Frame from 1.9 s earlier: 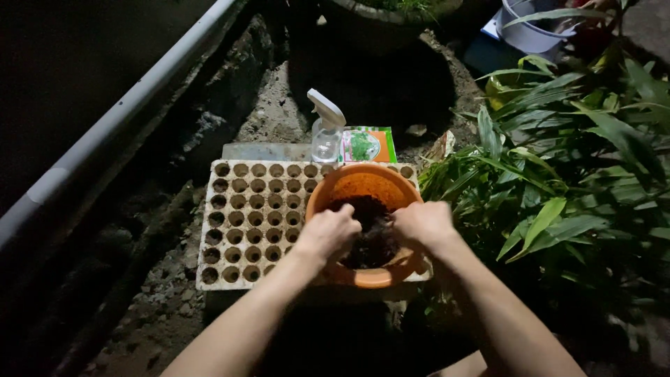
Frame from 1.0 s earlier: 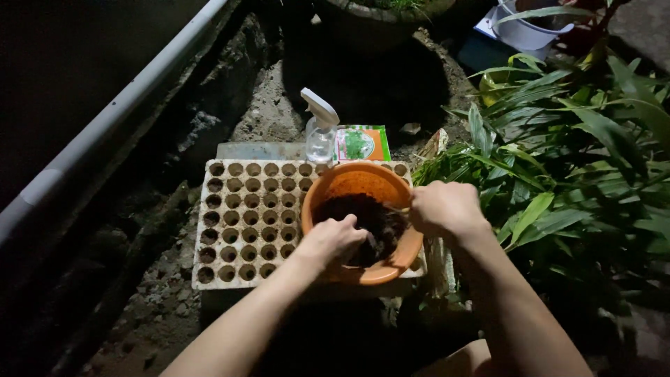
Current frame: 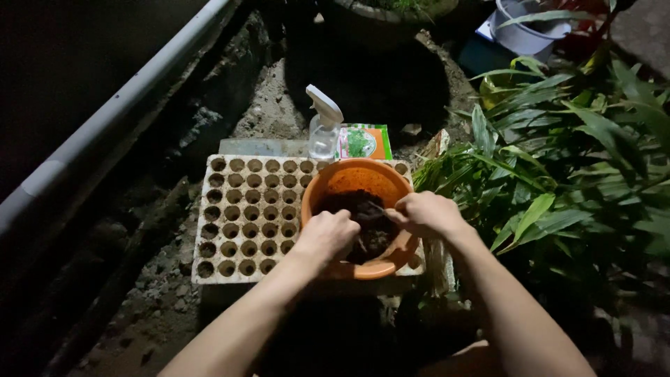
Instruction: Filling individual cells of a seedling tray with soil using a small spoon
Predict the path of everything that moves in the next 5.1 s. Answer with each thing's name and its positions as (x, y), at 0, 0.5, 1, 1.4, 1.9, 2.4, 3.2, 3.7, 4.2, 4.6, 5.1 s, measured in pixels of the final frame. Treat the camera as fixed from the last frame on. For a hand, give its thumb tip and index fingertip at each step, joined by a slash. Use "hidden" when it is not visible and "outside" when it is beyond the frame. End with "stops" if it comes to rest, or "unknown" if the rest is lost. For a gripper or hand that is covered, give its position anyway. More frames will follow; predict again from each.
orange plastic pot of soil: (360, 218) (360, 218) (361, 219) (362, 220) (364, 220) (362, 219) (345, 217) (342, 219) (347, 220) stops
small wooden-handled trowel: (359, 240) (341, 212) (344, 227) (344, 220) (343, 211) (320, 205) (324, 199) (341, 200) (312, 198) (317, 211) (314, 201)
small wooden-handled rake: (384, 212) (384, 207) (389, 211) (394, 201) (393, 192) (412, 185) (400, 177) (397, 179) (399, 182) (395, 182) (385, 195)
left hand: (343, 233)/(346, 235) (323, 212)/(329, 213) (322, 226)/(324, 223) (320, 213)/(320, 215) (334, 207)/(337, 207) (303, 217)/(304, 212) (311, 212)/(302, 211) (328, 210)/(321, 208) (304, 206)/(294, 208) (313, 212)/(302, 219) (300, 209)/(296, 207)
right hand: (390, 215)/(394, 219) (386, 209)/(394, 218) (396, 216)/(401, 219) (399, 204)/(402, 209) (405, 196)/(403, 202) (399, 210)/(417, 206) (395, 214)/(396, 191) (388, 214)/(389, 194) (394, 217)/(394, 192) (396, 217)/(393, 194) (395, 222)/(396, 205)

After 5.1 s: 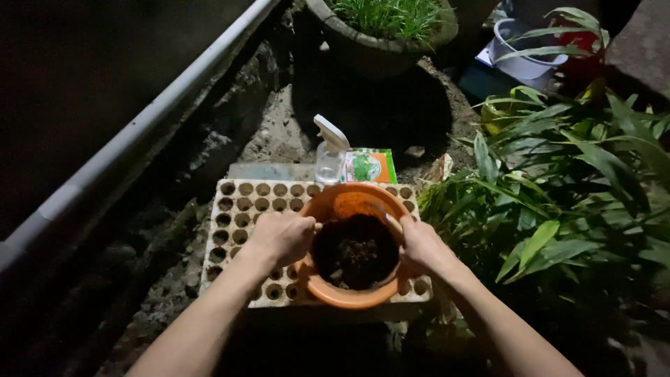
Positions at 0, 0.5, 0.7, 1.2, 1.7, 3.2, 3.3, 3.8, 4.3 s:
orange plastic pot of soil: (355, 245) (357, 250) (358, 250) (356, 252) (348, 245) (347, 247) (342, 251) (347, 250) (341, 249)
small wooden-handled trowel: (321, 226) (324, 230) (330, 231) (332, 234) (349, 245) (324, 231) (347, 240) (325, 219) (355, 236)
small wooden-handled rake: (390, 220) (383, 240) (384, 243) (378, 254) (386, 215) (379, 204) stops
left hand: (307, 235)/(303, 232) (308, 238)/(306, 236) (311, 246)/(312, 240) (311, 245)/(313, 238) (334, 259)/(334, 250) (328, 242)/(319, 256) (344, 234)/(340, 259) (325, 229)/(315, 234) (347, 230)/(350, 261)
right hand: (400, 247)/(402, 230) (388, 253)/(399, 246) (388, 255)/(399, 251) (387, 264)/(393, 257) (386, 235)/(399, 240) (391, 245)/(390, 215) stops

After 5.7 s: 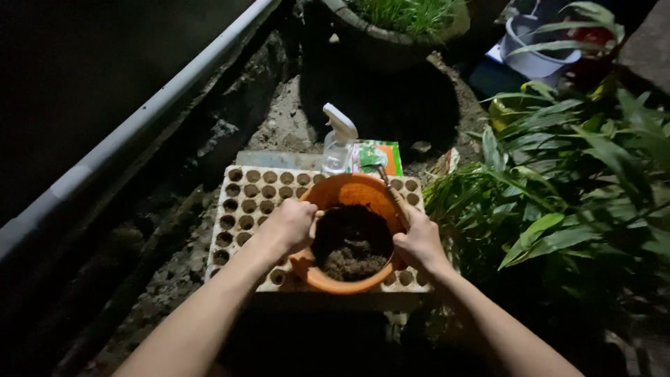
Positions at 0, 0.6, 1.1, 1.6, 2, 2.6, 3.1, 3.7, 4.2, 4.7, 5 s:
orange plastic pot of soil: (351, 232) (348, 235) (347, 238) (339, 238) (342, 238) (343, 240) (348, 239) (356, 239) stops
small wooden-handled trowel: (322, 214) (342, 227) (324, 210) (347, 225) (345, 227) (346, 227) (340, 225) (328, 224) (213, 206) (221, 190) (215, 176)
small wooden-handled rake: (394, 196) (394, 197) (384, 195) (378, 195) (378, 195) (382, 201) (387, 195) (403, 197) stops
left hand: (316, 223)/(308, 223) (329, 231)/(334, 234) (321, 215)/(312, 221) (342, 224)/(335, 228) (333, 221)/(335, 228) (333, 224)/(335, 227) (321, 221)/(325, 222) (301, 222)/(311, 226) (187, 215)/(199, 214) (208, 197)/(212, 202) (196, 176)/(206, 191)
right hand: (396, 237)/(393, 213) (396, 237)/(393, 218) (394, 239)/(392, 218) (387, 239)/(386, 215) (374, 233)/(388, 214) (395, 234)/(392, 220) (397, 233)/(395, 217) (408, 232)/(414, 222) (410, 234)/(421, 222) stops

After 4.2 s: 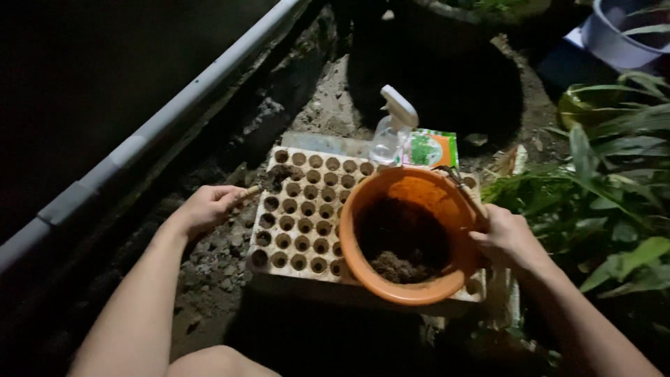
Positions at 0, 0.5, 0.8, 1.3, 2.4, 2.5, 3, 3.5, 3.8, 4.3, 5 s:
orange plastic pot of soil: (412, 236) (412, 236) (409, 234) (401, 233) (398, 234) (399, 234) (397, 232) (400, 232) stops
small wooden-handled trowel: (262, 185) (271, 169) (270, 155) (296, 158) (414, 231) (411, 232) (404, 231) (394, 245) (389, 238) (374, 239) (380, 260)
left hand: (237, 192)/(248, 192) (258, 176)/(261, 181) (251, 154)/(260, 170) (288, 163)/(283, 167) (400, 225)/(399, 231) (391, 225)/(395, 230) (394, 235)/(390, 235) (379, 238)/(383, 238) (371, 230)/(374, 229) (359, 228)/(362, 233) (367, 249)/(372, 249)
right hand: (467, 236)/(481, 223) (473, 235)/(483, 223) (470, 234)/(479, 221) (457, 230)/(469, 222) (458, 229)/(461, 220) (461, 229)/(465, 219) (462, 226)/(465, 219) (462, 225)/(465, 220) (466, 230)/(466, 220) (463, 229)/(466, 219) (467, 231)/(470, 223)

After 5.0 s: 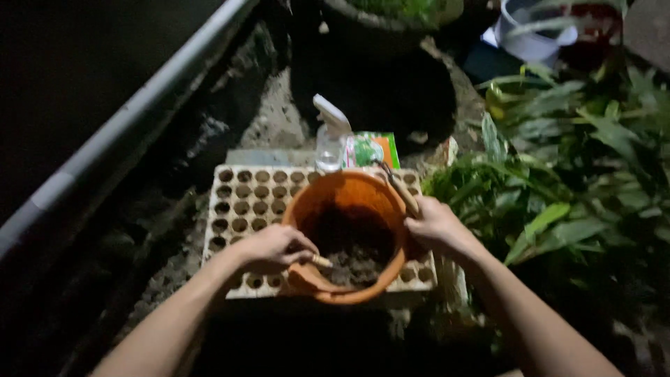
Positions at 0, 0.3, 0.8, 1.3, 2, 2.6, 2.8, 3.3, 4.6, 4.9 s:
small wooden-handled trowel: (327, 263) (298, 230) (212, 192) (212, 182) (212, 182) (208, 179) (220, 194) (221, 204) (218, 204) (221, 195)
left hand: (312, 255)/(319, 254) (268, 233)/(281, 229) (198, 193)/(200, 191) (209, 184)/(205, 190) (201, 190)/(208, 188) (189, 187)/(200, 188) (202, 204)/(211, 211) (204, 216)/(206, 219) (212, 219)/(213, 217) (209, 203)/(210, 199)

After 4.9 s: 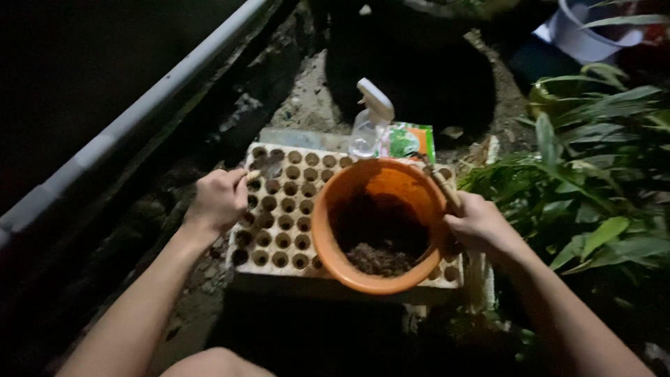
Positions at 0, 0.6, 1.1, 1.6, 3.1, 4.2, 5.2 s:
small wooden-handled trowel: (260, 173) (370, 243) (375, 243) (307, 188) (252, 175) (256, 183) (259, 181)
left hand: (248, 180)/(248, 175) (334, 244)/(358, 230) (348, 236)/(360, 232) (277, 204)/(286, 192) (238, 178)/(245, 185) (244, 190)/(250, 197) (251, 191)/(249, 199)

